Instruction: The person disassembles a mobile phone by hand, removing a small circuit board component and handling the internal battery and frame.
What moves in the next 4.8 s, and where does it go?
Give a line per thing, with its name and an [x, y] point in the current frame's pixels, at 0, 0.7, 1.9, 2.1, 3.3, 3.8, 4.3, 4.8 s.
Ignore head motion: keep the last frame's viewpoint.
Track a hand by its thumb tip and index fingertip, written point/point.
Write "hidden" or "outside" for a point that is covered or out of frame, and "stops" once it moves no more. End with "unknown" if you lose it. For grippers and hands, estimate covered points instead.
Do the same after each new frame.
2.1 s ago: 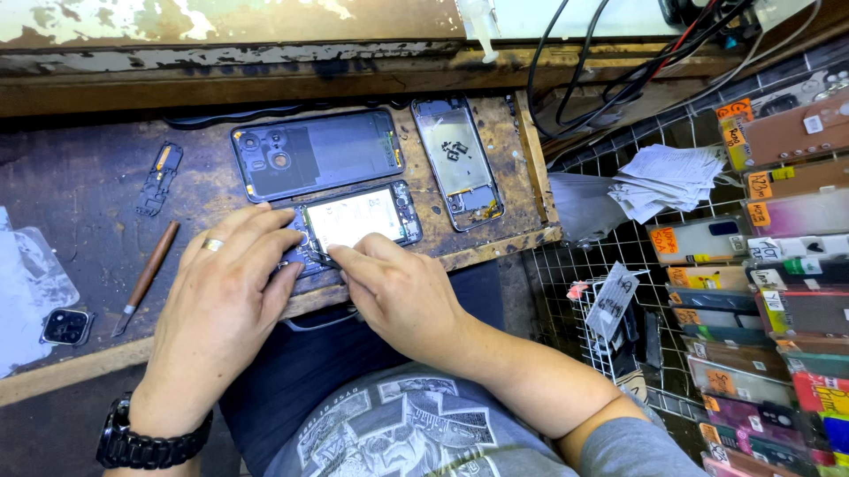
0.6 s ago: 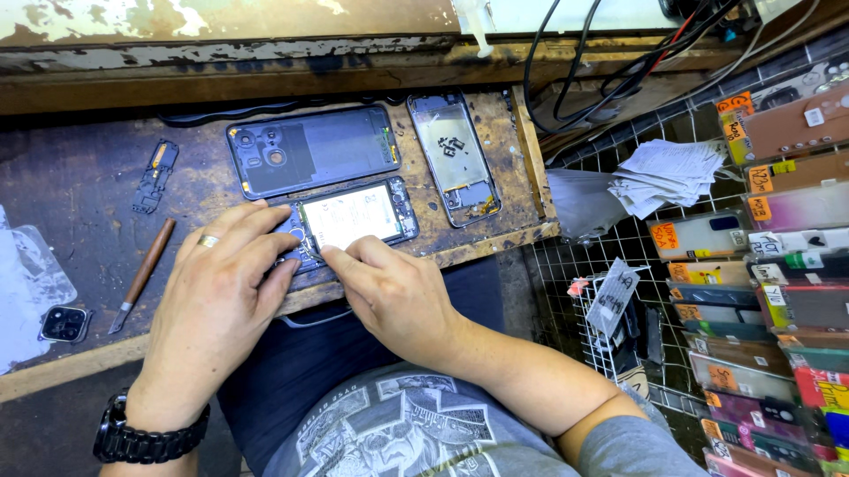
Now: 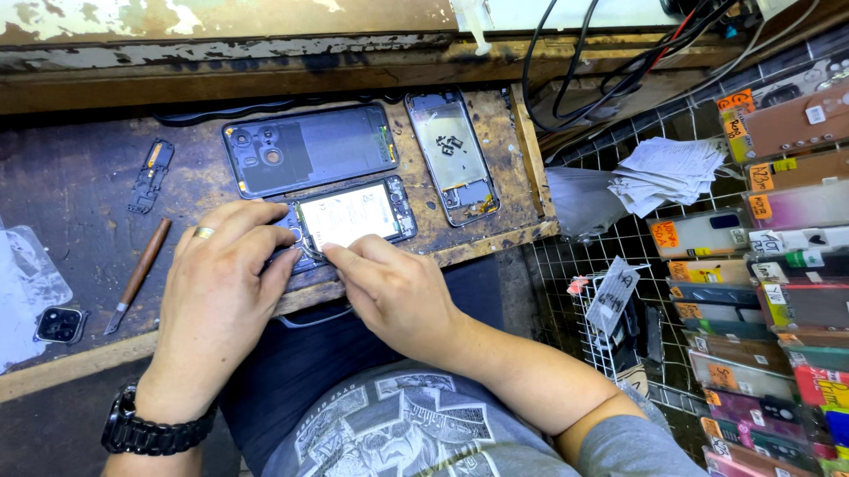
black curved tweezers: [317, 254] [320, 253] [317, 254] [318, 251] [301, 231] [292, 240] stops
left hand: [296, 254]/[286, 240] [298, 259]/[287, 238] [296, 253]/[288, 242] [297, 252]/[289, 242] [286, 254]/[277, 248] [277, 272]/[280, 246] stops
right hand: [343, 276]/[327, 248] [347, 267]/[328, 244] [343, 274]/[326, 245] [344, 273]/[326, 244] [313, 246]/[307, 233] stops

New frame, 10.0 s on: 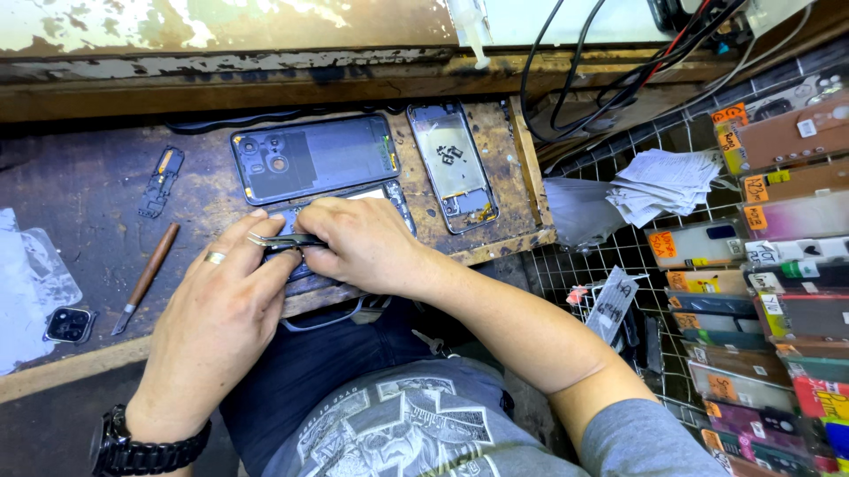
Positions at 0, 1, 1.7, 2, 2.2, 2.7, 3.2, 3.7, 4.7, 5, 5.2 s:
black curved tweezers: [291, 241] [297, 247] [304, 236] [341, 161] [332, 139] [365, 181] [314, 247] [311, 249] [314, 243] [322, 239] [322, 240]
left hand: [282, 284]/[290, 255] [283, 278]/[288, 253] [285, 271]/[288, 246] [294, 268]/[285, 236] [301, 263]/[289, 234] [284, 255]/[282, 233] [281, 255]/[280, 236] [280, 256]/[280, 235] [284, 264]/[293, 234] [277, 274]/[290, 240] [274, 272]/[290, 247]
right hand: [307, 256]/[312, 235] [313, 258]/[308, 240] [314, 247]/[305, 226] [341, 176]/[340, 167] [337, 153]/[337, 145] [360, 194]/[354, 162] [350, 267]/[319, 237] [349, 269]/[316, 239] [351, 266]/[321, 234] [358, 259]/[329, 227] [356, 261]/[328, 229]

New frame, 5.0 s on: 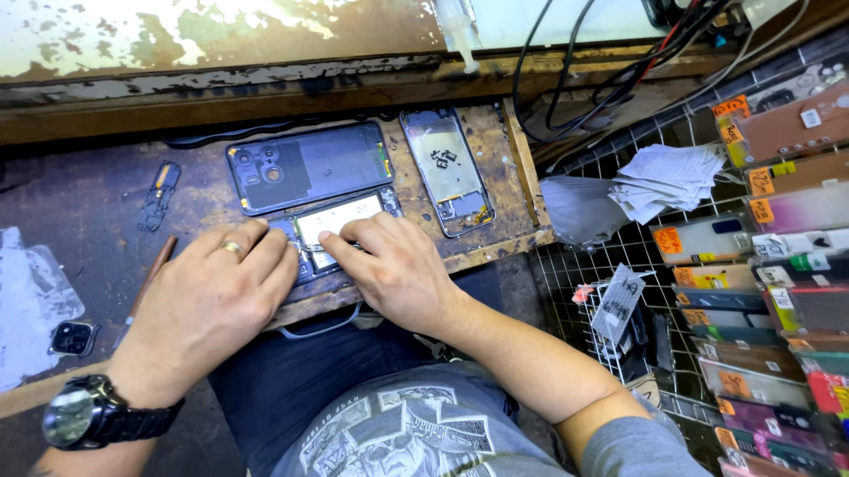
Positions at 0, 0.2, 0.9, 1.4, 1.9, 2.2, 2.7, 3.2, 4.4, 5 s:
black curved tweezers: [314, 246] [315, 247] [335, 236] [339, 235] [343, 236] [333, 243] [294, 244] [278, 262] [273, 280] [270, 287]
left hand: [270, 282]/[282, 249] [268, 281]/[283, 255] [305, 200]/[297, 199] [294, 206]/[296, 195] [292, 289]/[276, 258] [279, 299]/[263, 265] [239, 307]/[222, 277] [222, 322]/[199, 291] [232, 323]/[205, 293] [224, 317]/[187, 267]
right hand: [351, 265]/[321, 234] [350, 267]/[319, 236] [360, 254]/[341, 223] [366, 253]/[348, 221] [365, 251]/[348, 224] [353, 255]/[333, 232] [313, 259]/[294, 238] [292, 268]/[271, 250] [292, 284]/[273, 269] [277, 279]/[258, 264]

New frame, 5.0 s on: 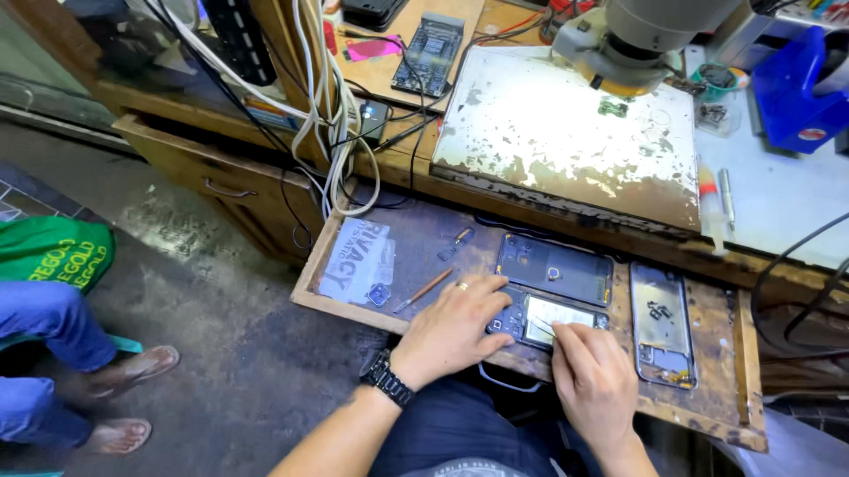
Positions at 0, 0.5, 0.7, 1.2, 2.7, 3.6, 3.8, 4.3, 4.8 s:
black curved tweezers: [549, 330] [547, 321] [547, 321] [550, 329] [545, 325] [531, 318] [532, 312] [532, 311] [548, 319]
left hand: [510, 329]/[510, 286] [505, 334]/[503, 294] [503, 334]/[501, 295] [504, 340]/[503, 298] [499, 337]/[495, 298] [487, 334]/[481, 292] [495, 331]/[486, 290] [495, 323]/[489, 283] [508, 325]/[510, 289]
right hand: [555, 328]/[555, 310] [557, 334]/[557, 316] [555, 334]/[553, 316] [557, 340]/[556, 322] [549, 332]/[548, 316] [537, 329]/[536, 311] [541, 329]/[540, 311] [546, 326]/[543, 310] [565, 339]/[561, 319]

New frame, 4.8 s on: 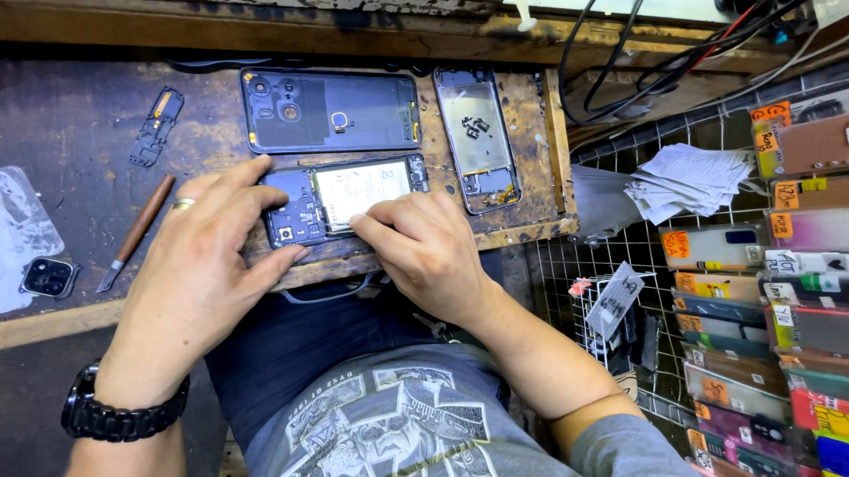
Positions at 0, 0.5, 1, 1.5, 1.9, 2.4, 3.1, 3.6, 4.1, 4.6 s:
black curved tweezers: [344, 229] [351, 222] [383, 225] [398, 166] [372, 168] [371, 168] [376, 209] [358, 234] [334, 230] [335, 233]
left hand: [292, 256]/[275, 201] [287, 240]/[276, 187] [328, 246]/[330, 193] [329, 245]/[322, 174] [330, 244]/[321, 171] [332, 241]/[322, 169] [326, 245]/[317, 165] [321, 243]/[315, 167] [319, 240]/[313, 171] [315, 236]/[310, 171]
right hand: [376, 247]/[359, 224] [392, 241]/[374, 220] [406, 255]/[389, 233] [428, 201]/[417, 176] [400, 200]/[385, 170] [393, 199]/[381, 169] [411, 231]/[387, 202] [396, 254]/[369, 228] [369, 255]/[341, 222] [378, 249]/[344, 222]

